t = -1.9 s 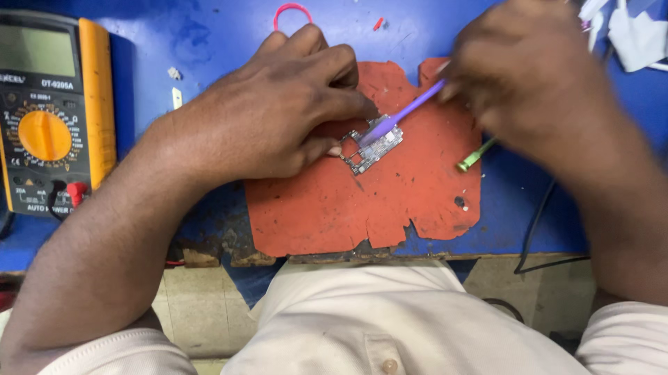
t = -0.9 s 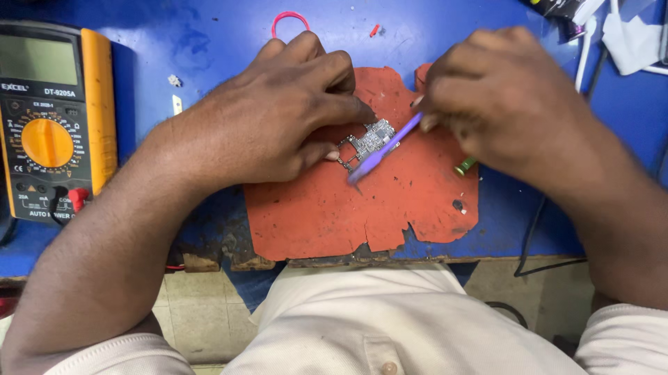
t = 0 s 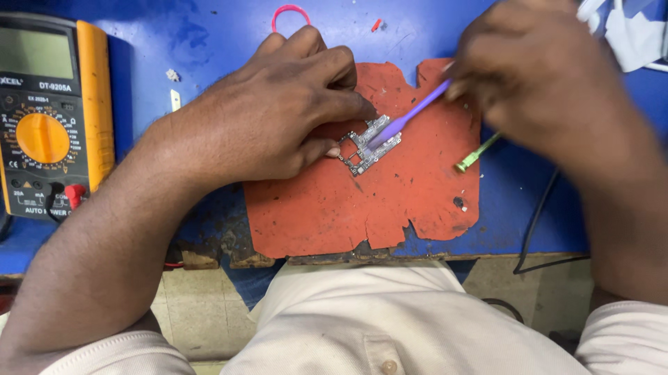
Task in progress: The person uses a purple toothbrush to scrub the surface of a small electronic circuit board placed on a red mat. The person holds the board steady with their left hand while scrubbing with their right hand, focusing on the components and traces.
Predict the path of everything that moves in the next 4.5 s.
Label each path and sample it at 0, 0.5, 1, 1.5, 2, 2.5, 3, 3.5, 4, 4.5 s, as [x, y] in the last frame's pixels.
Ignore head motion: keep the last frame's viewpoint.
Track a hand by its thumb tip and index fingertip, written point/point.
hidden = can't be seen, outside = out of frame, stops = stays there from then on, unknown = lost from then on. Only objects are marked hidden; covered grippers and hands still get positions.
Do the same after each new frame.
purple toothbrush: [415, 109] [418, 98] [393, 121] [407, 104] [411, 102] [389, 123] [420, 99] [403, 131] [409, 127] [410, 122]
right hand: [464, 83]/[461, 78] [455, 74]/[469, 73] [451, 101]/[446, 102] [435, 84]/[458, 81] [439, 84]/[458, 85] [444, 105]/[447, 102] [454, 81]/[462, 79] [461, 104]/[449, 106] [466, 102]/[457, 104] [464, 91]/[457, 94]

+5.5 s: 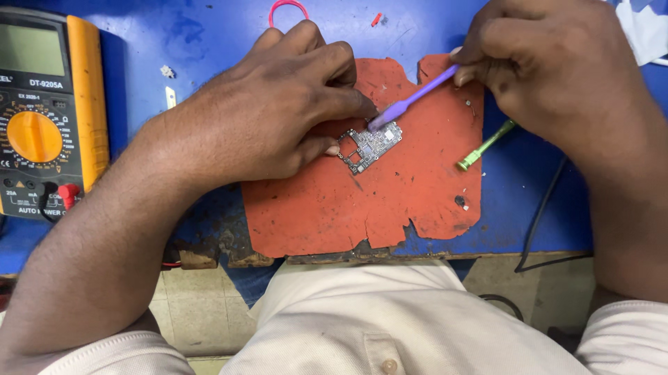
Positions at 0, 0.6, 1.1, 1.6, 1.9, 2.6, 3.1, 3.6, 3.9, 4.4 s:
purple toothbrush: [420, 94] [413, 97] [394, 117] [415, 98] [422, 99] [405, 125] [417, 120] [407, 120] [402, 114] [414, 98]
right hand: [454, 69]/[461, 75] [451, 75]/[456, 79] [464, 91]/[459, 97] [442, 79]/[459, 81] [453, 83]/[459, 79] [469, 101]/[457, 104] [465, 88]/[460, 82] [458, 89]/[457, 92] [463, 89]/[458, 94] [453, 74]/[463, 79]

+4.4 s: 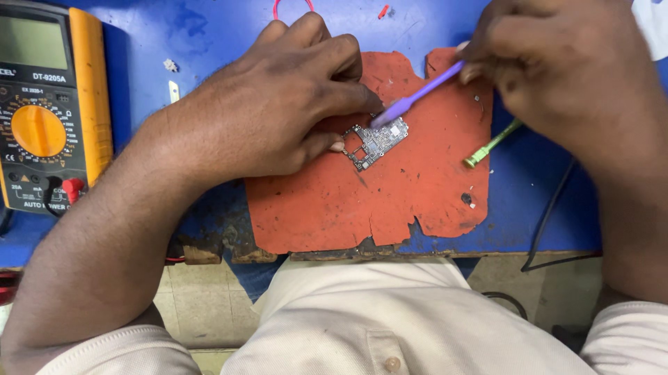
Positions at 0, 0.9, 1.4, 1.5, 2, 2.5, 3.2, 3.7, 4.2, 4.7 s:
purple toothbrush: [423, 92] [415, 99] [400, 110] [403, 109] [416, 100] [414, 111] [432, 99] [402, 133] [436, 101] [404, 127]
right hand: [464, 66]/[474, 72] [449, 74]/[467, 75] [474, 86]/[458, 91] [463, 83]/[457, 86] [471, 75]/[467, 81] [459, 76]/[463, 77] [479, 72]/[471, 76] [466, 105]/[454, 105] [472, 78]/[475, 77] [478, 95]/[455, 97]

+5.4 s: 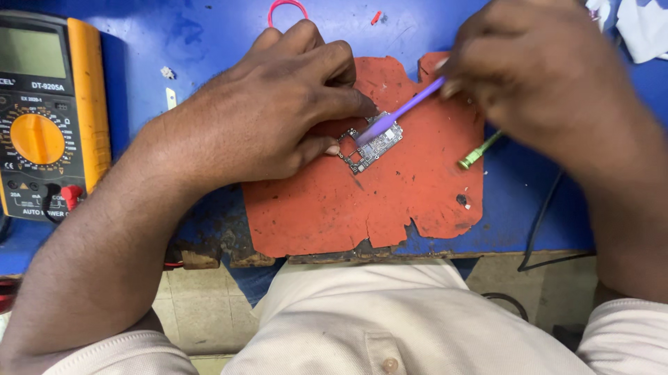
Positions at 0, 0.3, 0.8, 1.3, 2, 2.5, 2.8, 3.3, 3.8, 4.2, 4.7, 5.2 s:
purple toothbrush: [406, 107] [400, 110] [399, 112] [415, 96] [425, 96] [398, 134] [394, 140] [432, 109] [394, 122] [414, 98] [389, 118] [420, 90]
right hand: [458, 79]/[459, 83] [468, 79]/[453, 81] [445, 84]/[463, 93] [449, 78]/[444, 78] [474, 56]/[462, 66] [474, 92]/[457, 98] [467, 108]/[448, 111] [477, 68]/[458, 74] [457, 89]/[449, 95] [470, 66]/[455, 72] [448, 83]/[446, 86] [449, 78]/[451, 86]

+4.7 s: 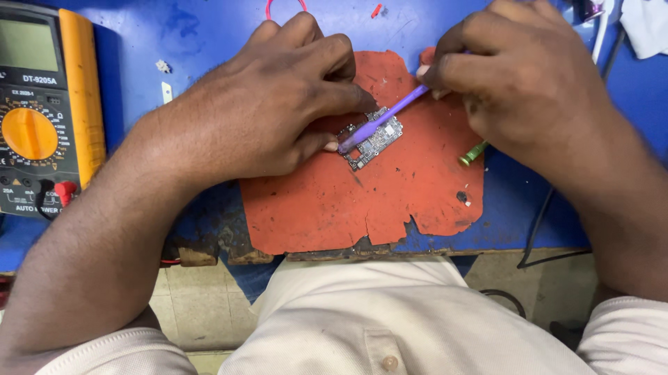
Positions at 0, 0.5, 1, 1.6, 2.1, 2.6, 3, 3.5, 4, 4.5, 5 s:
purple toothbrush: [390, 112] [422, 83] [395, 108] [392, 114] [423, 87] [388, 121] [408, 106] [410, 101] [417, 102] [397, 118] [424, 97]
right hand: [452, 76]/[449, 79] [453, 72]/[454, 79] [462, 69]/[460, 80] [461, 79]/[456, 82] [477, 51]/[470, 59] [451, 83]/[448, 83] [451, 73]/[470, 77] [455, 71]/[476, 75] [489, 73]/[467, 76] [477, 86]/[458, 92] [460, 64]/[468, 68]

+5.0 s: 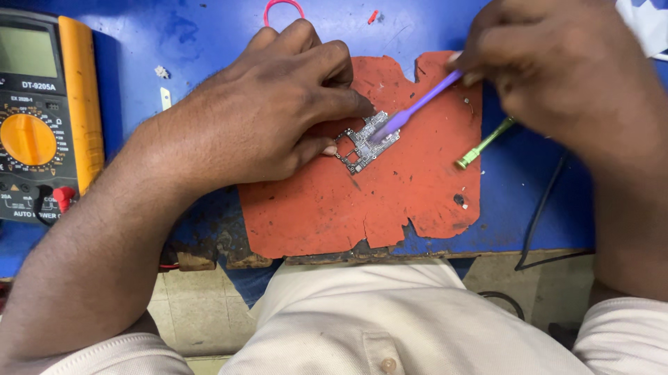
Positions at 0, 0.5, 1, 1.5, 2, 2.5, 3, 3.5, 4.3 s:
purple toothbrush: [421, 103] [396, 127] [423, 101] [392, 130] [429, 100] [396, 127] [425, 105] [396, 123] [414, 96]
right hand: [455, 71]/[463, 74] [473, 97]/[447, 101] [466, 69]/[463, 72] [464, 94]/[445, 94] [476, 63]/[474, 66] [468, 94]/[440, 94] [474, 70]/[469, 71] [471, 95]/[450, 96] [450, 68]/[456, 70]

